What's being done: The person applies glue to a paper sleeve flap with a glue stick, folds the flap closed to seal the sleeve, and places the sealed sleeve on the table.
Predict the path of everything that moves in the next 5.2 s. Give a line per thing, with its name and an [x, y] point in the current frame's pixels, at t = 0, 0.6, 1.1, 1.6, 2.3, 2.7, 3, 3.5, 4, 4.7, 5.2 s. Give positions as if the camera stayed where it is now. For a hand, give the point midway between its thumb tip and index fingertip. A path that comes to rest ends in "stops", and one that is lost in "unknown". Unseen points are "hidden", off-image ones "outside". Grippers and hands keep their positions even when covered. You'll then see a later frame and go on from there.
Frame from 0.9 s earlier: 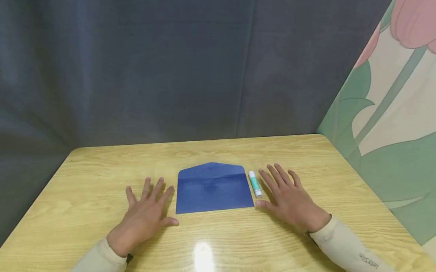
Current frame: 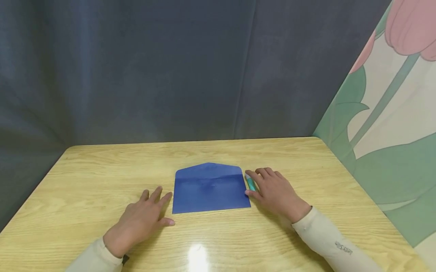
green and white glue stick: [251, 185] [257, 184] [258, 182] [257, 183] [257, 184] [258, 184] [255, 185] [230, 202] [219, 215] [218, 215] [215, 215]
white glue stick cap: [247, 177] [252, 174] [252, 173] [251, 174] [250, 174] [251, 180] [247, 182] [221, 201] [208, 216] [206, 214] [204, 216]
left hand: [177, 208] [177, 207] [178, 209] [178, 208] [178, 208] [177, 208] [179, 204] [205, 212] [215, 216] [215, 216] [211, 221]
right hand: [252, 183] [258, 183] [259, 183] [259, 183] [259, 184] [266, 186] [261, 187] [236, 203] [223, 217] stops

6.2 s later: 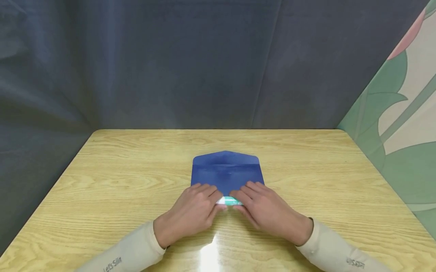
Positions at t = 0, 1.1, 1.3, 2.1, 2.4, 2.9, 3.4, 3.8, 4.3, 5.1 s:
green and white glue stick: [231, 201] [233, 200] [234, 199] [234, 200] [235, 201] [235, 200] [235, 200] [235, 200] [240, 195] [245, 191]
left hand: [228, 205] [232, 202] [232, 201] [232, 200] [232, 200] [231, 201] [232, 201] [232, 201] [228, 196] [228, 196]
right hand: [236, 201] [239, 202] [240, 202] [240, 204] [241, 205] [241, 205] [242, 205] [243, 205] [248, 200] [251, 196]

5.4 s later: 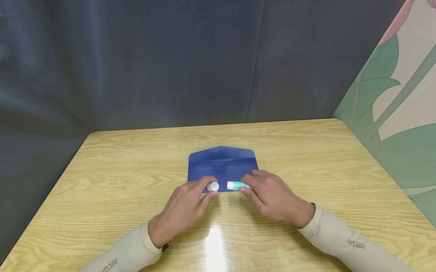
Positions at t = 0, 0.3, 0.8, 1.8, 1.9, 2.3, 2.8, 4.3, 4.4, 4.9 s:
green and white glue stick: [240, 186] [240, 186] [240, 188] [240, 190] [240, 190] [239, 191] [239, 193] [238, 194] [237, 195] [227, 195]
white glue stick cap: [213, 187] [212, 186] [213, 190] [172, 172] stops
left hand: [222, 190] [220, 186] [221, 192] [179, 173] [178, 173] [177, 174] [176, 174] [228, 197] stops
right hand: [247, 190] [247, 191] [247, 192] [248, 193] [247, 194] [248, 196] [247, 196] [245, 198] [244, 199] [234, 201]

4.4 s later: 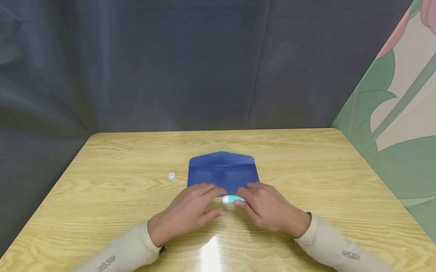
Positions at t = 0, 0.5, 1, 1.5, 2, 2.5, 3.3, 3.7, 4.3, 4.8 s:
green and white glue stick: [236, 199] [226, 200] [221, 197] [222, 195] stops
left hand: [230, 204] [229, 204] [221, 200] [222, 198] [219, 194] [222, 196] stops
right hand: [243, 204] [233, 206] [237, 203] [237, 199] [236, 199] [236, 197] [237, 193] [238, 194] [239, 194] [242, 195]

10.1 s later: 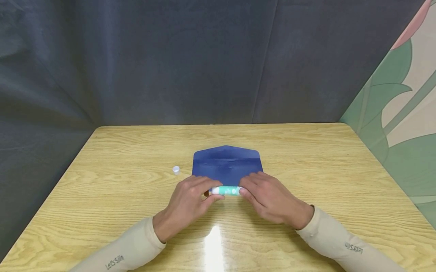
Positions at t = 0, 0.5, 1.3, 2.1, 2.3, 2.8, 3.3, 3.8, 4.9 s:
green and white glue stick: [229, 190] [230, 191] [230, 192] [232, 196] [233, 197] [236, 200] [238, 203] [239, 208] [237, 176]
left hand: [228, 194] [229, 195] [230, 195] [232, 197] [233, 198] [234, 200] [237, 205] [238, 209] [222, 201]
right hand: [248, 194] [239, 193] [240, 192] [239, 200] [238, 201] [239, 205] [241, 209] [241, 211] [237, 183]

